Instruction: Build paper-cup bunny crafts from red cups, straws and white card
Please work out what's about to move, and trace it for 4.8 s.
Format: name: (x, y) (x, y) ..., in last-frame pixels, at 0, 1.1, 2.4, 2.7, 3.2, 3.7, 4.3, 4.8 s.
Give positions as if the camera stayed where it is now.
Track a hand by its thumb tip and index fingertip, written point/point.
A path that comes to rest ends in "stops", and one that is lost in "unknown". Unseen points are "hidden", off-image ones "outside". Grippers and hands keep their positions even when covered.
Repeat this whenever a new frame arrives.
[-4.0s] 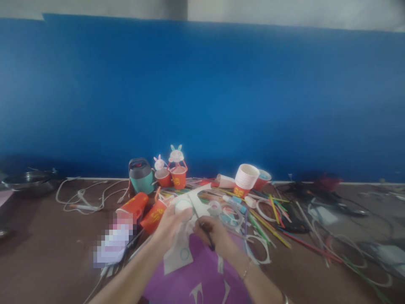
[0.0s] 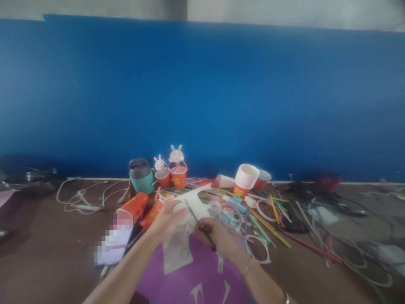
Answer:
left hand: (190, 209)/(189, 207) (192, 210)/(191, 216) (192, 207)/(191, 202) (194, 208)/(193, 205) (194, 209)/(193, 205) (193, 208)/(193, 205) stops
right hand: (194, 234)/(202, 239) (194, 230)/(199, 233) (190, 227)/(196, 231) (190, 228)/(196, 233) (190, 226)/(196, 233) (191, 225)/(199, 234) (193, 224)/(203, 234) (195, 223)/(200, 234)

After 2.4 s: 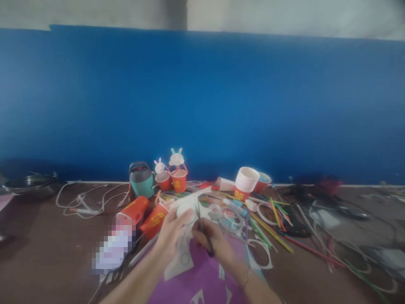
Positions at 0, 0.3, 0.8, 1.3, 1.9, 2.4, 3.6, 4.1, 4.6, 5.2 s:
black-handled scissors: (201, 226) (201, 227) (201, 227) (201, 227) (202, 228) (203, 227) (202, 228) (203, 225) (209, 220) (212, 227)
white card circle: hidden hidden hidden hidden hidden hidden hidden hidden (188, 217) (191, 233)
left hand: (193, 210)/(192, 206) (195, 212)/(194, 208) (194, 212)/(193, 209) (193, 212)/(193, 209) (193, 211)/(194, 208) (193, 211)/(192, 206) (191, 211)/(192, 206) (192, 211)/(192, 206) (196, 215)/(196, 212) (189, 209)/(184, 219)
right hand: (190, 231)/(196, 236) (190, 232)/(196, 237) (190, 230)/(196, 237) (191, 229)/(200, 238) (194, 229)/(203, 238) (196, 228)/(201, 238) (199, 226)/(200, 240) (194, 227)/(198, 233) (199, 220)/(202, 228) (212, 237)/(215, 242)

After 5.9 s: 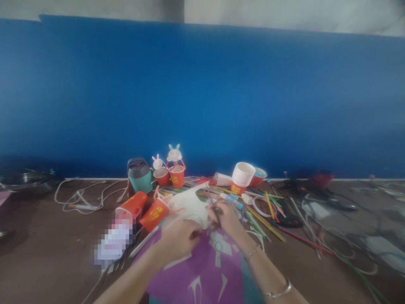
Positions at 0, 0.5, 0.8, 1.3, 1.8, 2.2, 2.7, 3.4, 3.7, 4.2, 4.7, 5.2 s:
black-handled scissors: (215, 212) (211, 234) (222, 249) (205, 240) (207, 233) (208, 233) (204, 233) (199, 238) (202, 243) (190, 275) (195, 284) (184, 270)
left hand: (195, 237)/(201, 239) (177, 265)/(179, 251) (172, 266)/(176, 265) (168, 263)/(173, 265) (165, 265)/(173, 265) (164, 267)/(173, 265) (162, 269)/(172, 268) (162, 270)/(171, 269) (166, 264)/(172, 267) (168, 260)/(171, 265) (171, 260)/(173, 266) (171, 263)/(175, 266)
right hand: (207, 212)/(208, 213) (213, 246)/(214, 249) (222, 263)/(226, 268) (206, 258)/(212, 258) (208, 254)/(214, 250) (204, 253)/(212, 252) (199, 251)/(204, 250) (203, 251)/(205, 251) (202, 258)/(206, 258) (184, 294)/outside (188, 300)/outside (170, 277)/(181, 297)

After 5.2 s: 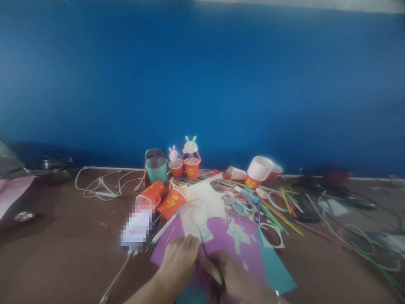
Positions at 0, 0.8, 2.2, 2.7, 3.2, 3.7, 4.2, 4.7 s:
black-handled scissors: (208, 257) (217, 263) (234, 212) (225, 220) stops
large white card sheet: (201, 204) (200, 204) (203, 196) stops
small white card piece with drawn circle: hidden hidden (218, 209) (215, 208) (218, 203) stops
left hand: (191, 250)/(195, 253) (190, 243)/(193, 248) (220, 207)/(213, 216) (215, 202)/(213, 204) (220, 206)/(220, 209) (223, 208)/(221, 212) (221, 205)/(217, 211) (220, 203)/(215, 211)
right hand: (195, 262)/(205, 280) (210, 278)/(220, 287) (225, 207)/(223, 207) (214, 220)/(215, 221) (217, 219)/(212, 216) (219, 216)/(211, 213) (220, 217)/(216, 220) (219, 218)/(218, 222)

